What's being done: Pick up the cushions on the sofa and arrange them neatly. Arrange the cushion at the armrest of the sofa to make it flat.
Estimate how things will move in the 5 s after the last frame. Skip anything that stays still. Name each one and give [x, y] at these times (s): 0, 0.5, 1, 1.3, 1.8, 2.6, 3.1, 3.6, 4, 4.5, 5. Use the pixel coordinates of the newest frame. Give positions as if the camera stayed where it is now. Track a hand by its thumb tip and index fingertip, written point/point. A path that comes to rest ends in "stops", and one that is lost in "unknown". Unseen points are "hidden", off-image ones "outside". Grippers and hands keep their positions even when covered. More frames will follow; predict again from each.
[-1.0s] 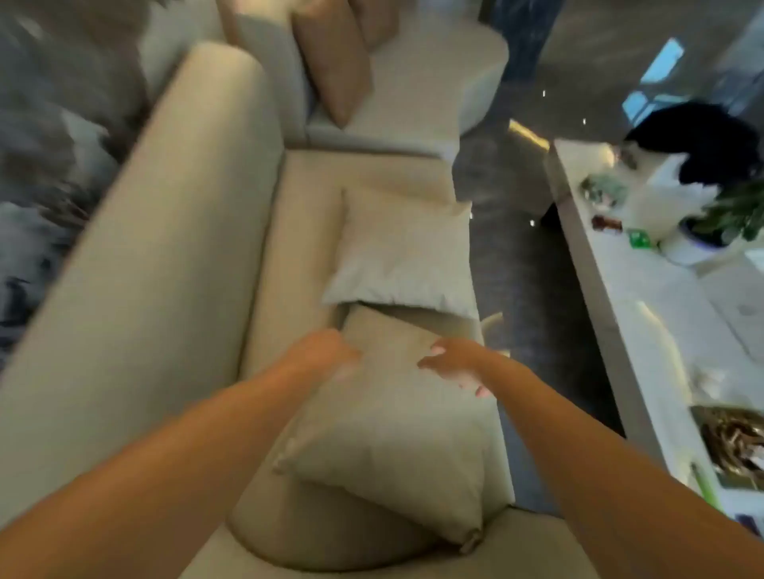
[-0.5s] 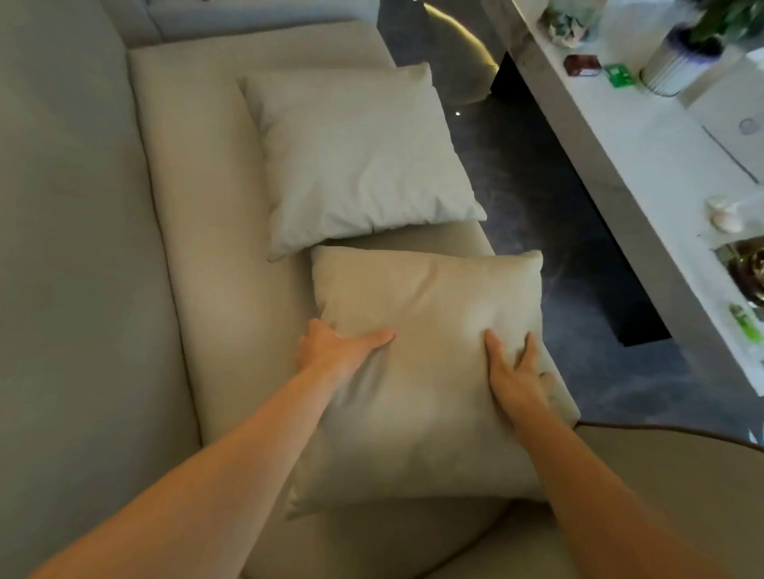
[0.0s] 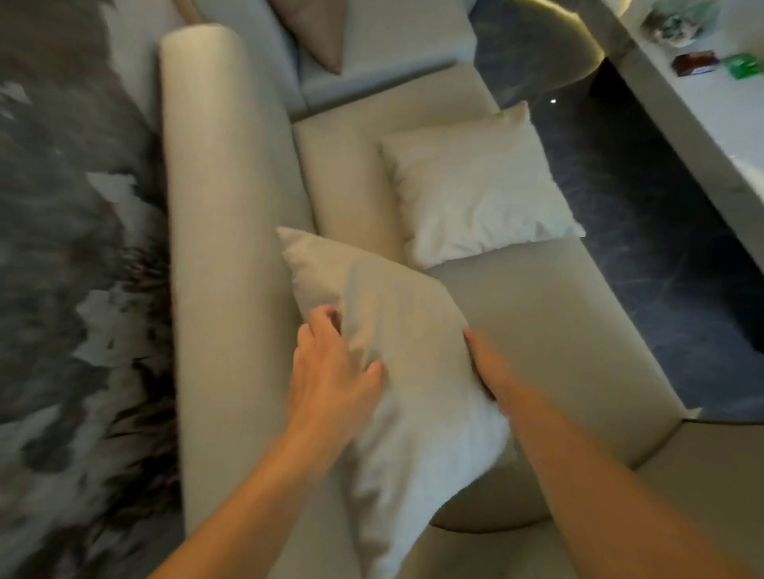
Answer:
beige square cushion: [403, 392] [339, 364] stops
beige square cushion: [477, 189] [477, 189] [477, 189] [461, 194] [398, 139] [307, 168] stops
left hand: [381, 362]/[344, 317] [407, 336]/[404, 327] [450, 213]/[417, 194] [451, 236]/[423, 197] [400, 159]/[390, 111] [276, 252]/[271, 225] outside outside outside outside/[349, 543] outside/[314, 538]
right hand: [463, 328]/[458, 336] [448, 339]/[442, 345] [505, 186]/[524, 166] [474, 211]/[504, 185] [433, 174]/[456, 170] [352, 273]/[341, 265] outside outside outside outside/[458, 569] outside/[399, 525]

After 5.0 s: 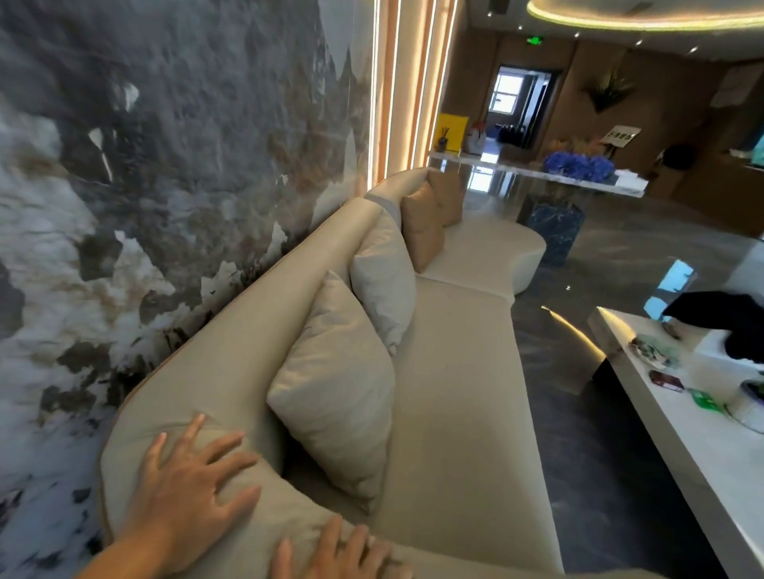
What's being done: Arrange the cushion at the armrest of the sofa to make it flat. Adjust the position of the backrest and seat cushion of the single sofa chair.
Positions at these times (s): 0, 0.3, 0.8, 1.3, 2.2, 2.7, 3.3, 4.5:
left hand: [259, 488]/[262, 464] [256, 485]/[268, 456] [237, 516]/[249, 504] [239, 503]/[239, 500] unknown
right hand: [278, 534]/[331, 494] [323, 551]/[372, 519] [300, 563]/[356, 568] [310, 543]/[356, 546] unknown

